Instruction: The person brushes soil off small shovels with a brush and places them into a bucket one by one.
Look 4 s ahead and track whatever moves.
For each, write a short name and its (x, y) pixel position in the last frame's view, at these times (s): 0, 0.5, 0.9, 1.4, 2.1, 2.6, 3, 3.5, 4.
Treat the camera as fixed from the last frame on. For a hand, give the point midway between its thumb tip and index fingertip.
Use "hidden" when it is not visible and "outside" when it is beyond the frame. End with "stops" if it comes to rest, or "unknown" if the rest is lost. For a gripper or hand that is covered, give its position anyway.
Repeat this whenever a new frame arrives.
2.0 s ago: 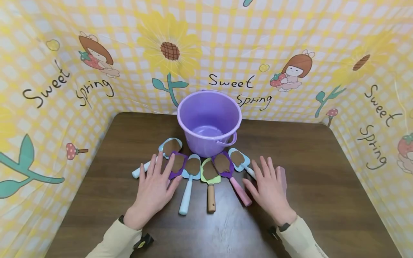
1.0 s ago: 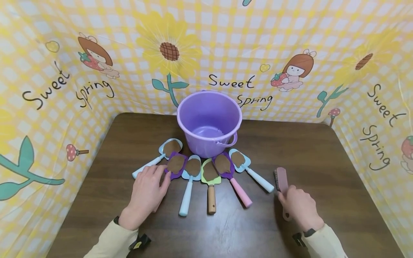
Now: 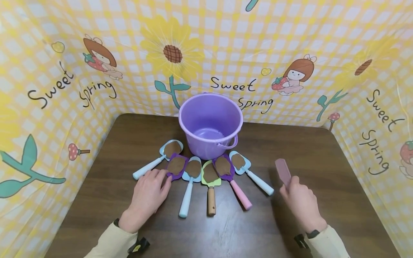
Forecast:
pink cleaning brush: (285, 176) (276, 166) (270, 165) (268, 165) (276, 168) (277, 170) (276, 171) (277, 172) (272, 175)
brown clump of soil: (238, 161) (238, 161) (238, 161) (238, 161) (238, 161) (239, 161) (241, 159) (249, 159) (250, 158)
left hand: (164, 176) (165, 175) (172, 180) (212, 193) (253, 176) (254, 177) (253, 177) (245, 179) (234, 175)
right hand: (281, 186) (272, 176) (265, 175) (263, 175) (271, 177) (272, 179) (272, 179) (270, 180) (266, 184)

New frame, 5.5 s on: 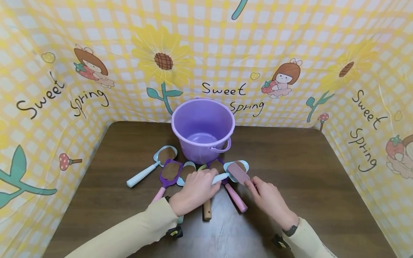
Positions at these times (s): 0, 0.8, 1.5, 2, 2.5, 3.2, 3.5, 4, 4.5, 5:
pink cleaning brush: (242, 177) (245, 173) (246, 172) (249, 170) (246, 172) (243, 174) (246, 170) (250, 167) (244, 171) (252, 165)
right hand: (241, 186) (244, 186) (244, 184) (247, 183) (246, 184) (242, 184) (245, 181) (248, 178) (244, 182) (250, 177)

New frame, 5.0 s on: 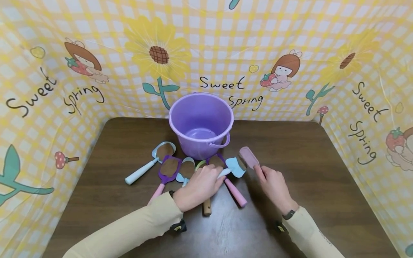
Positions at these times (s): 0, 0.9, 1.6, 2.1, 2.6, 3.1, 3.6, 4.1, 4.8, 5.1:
pink cleaning brush: (252, 161) (256, 160) (263, 157) (242, 169) (245, 164) (249, 163) (241, 169) (256, 159) (251, 160) (247, 161)
brown clump of soil: (242, 163) (245, 160) (263, 161) (277, 163) stops
right hand: (250, 173) (253, 170) (259, 168) (240, 178) (242, 175) (247, 174) (241, 179) (253, 171) (252, 172) (247, 174)

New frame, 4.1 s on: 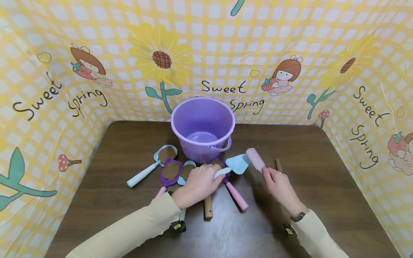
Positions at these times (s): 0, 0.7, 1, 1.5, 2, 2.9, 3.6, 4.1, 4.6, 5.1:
pink cleaning brush: (257, 163) (253, 163) (248, 164) (254, 163) (251, 164) (248, 166) (254, 164) (254, 164) (250, 166) (258, 162)
left hand: (214, 174) (217, 175) (219, 175) (219, 177) (221, 180) (220, 181) (220, 179) (221, 179) stops
right hand: (255, 174) (253, 176) (248, 177) (252, 175) (249, 175) (248, 178) (251, 174) (253, 176) (251, 177) (256, 175)

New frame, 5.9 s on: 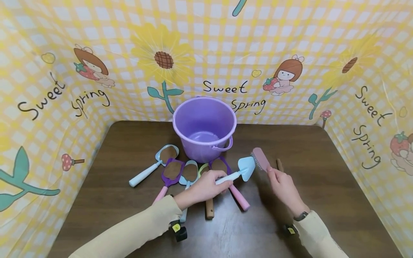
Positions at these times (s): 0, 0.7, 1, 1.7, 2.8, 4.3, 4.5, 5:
pink cleaning brush: (263, 162) (266, 162) (267, 163) (265, 165) (264, 167) (260, 170) (258, 170) (257, 172)
light blue toy shovel: (238, 173) (222, 137) (203, 125) (195, 126) (186, 129) (186, 133) stops
left hand: (223, 182) (205, 143) (188, 127) (191, 127) (185, 127) (229, 191) (231, 191) (232, 189)
right hand: (260, 174) (265, 174) (265, 176) (264, 177) (263, 178) (259, 181) stops

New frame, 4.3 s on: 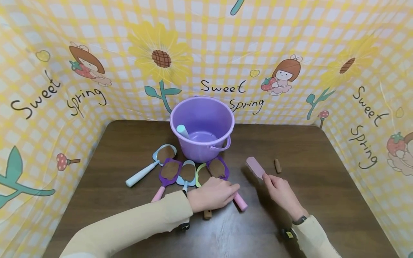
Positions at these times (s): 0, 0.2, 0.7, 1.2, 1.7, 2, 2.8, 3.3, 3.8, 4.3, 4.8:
pink cleaning brush: (257, 170) (256, 170) (255, 172) (256, 172) (258, 168) (257, 168) (243, 176) (251, 171) (243, 172) (245, 171) (242, 170)
purple shovel with pink handle: (225, 179) (225, 181) (224, 179) (228, 179) (234, 177) (233, 175) (228, 176) stops
left hand: (227, 191) (228, 191) (230, 189) (231, 192) (226, 188) (222, 181) (214, 181) (213, 181) (216, 179) stops
right hand: (257, 181) (256, 182) (256, 182) (256, 182) (258, 180) (256, 180) (243, 186) (249, 181) (244, 183) stops

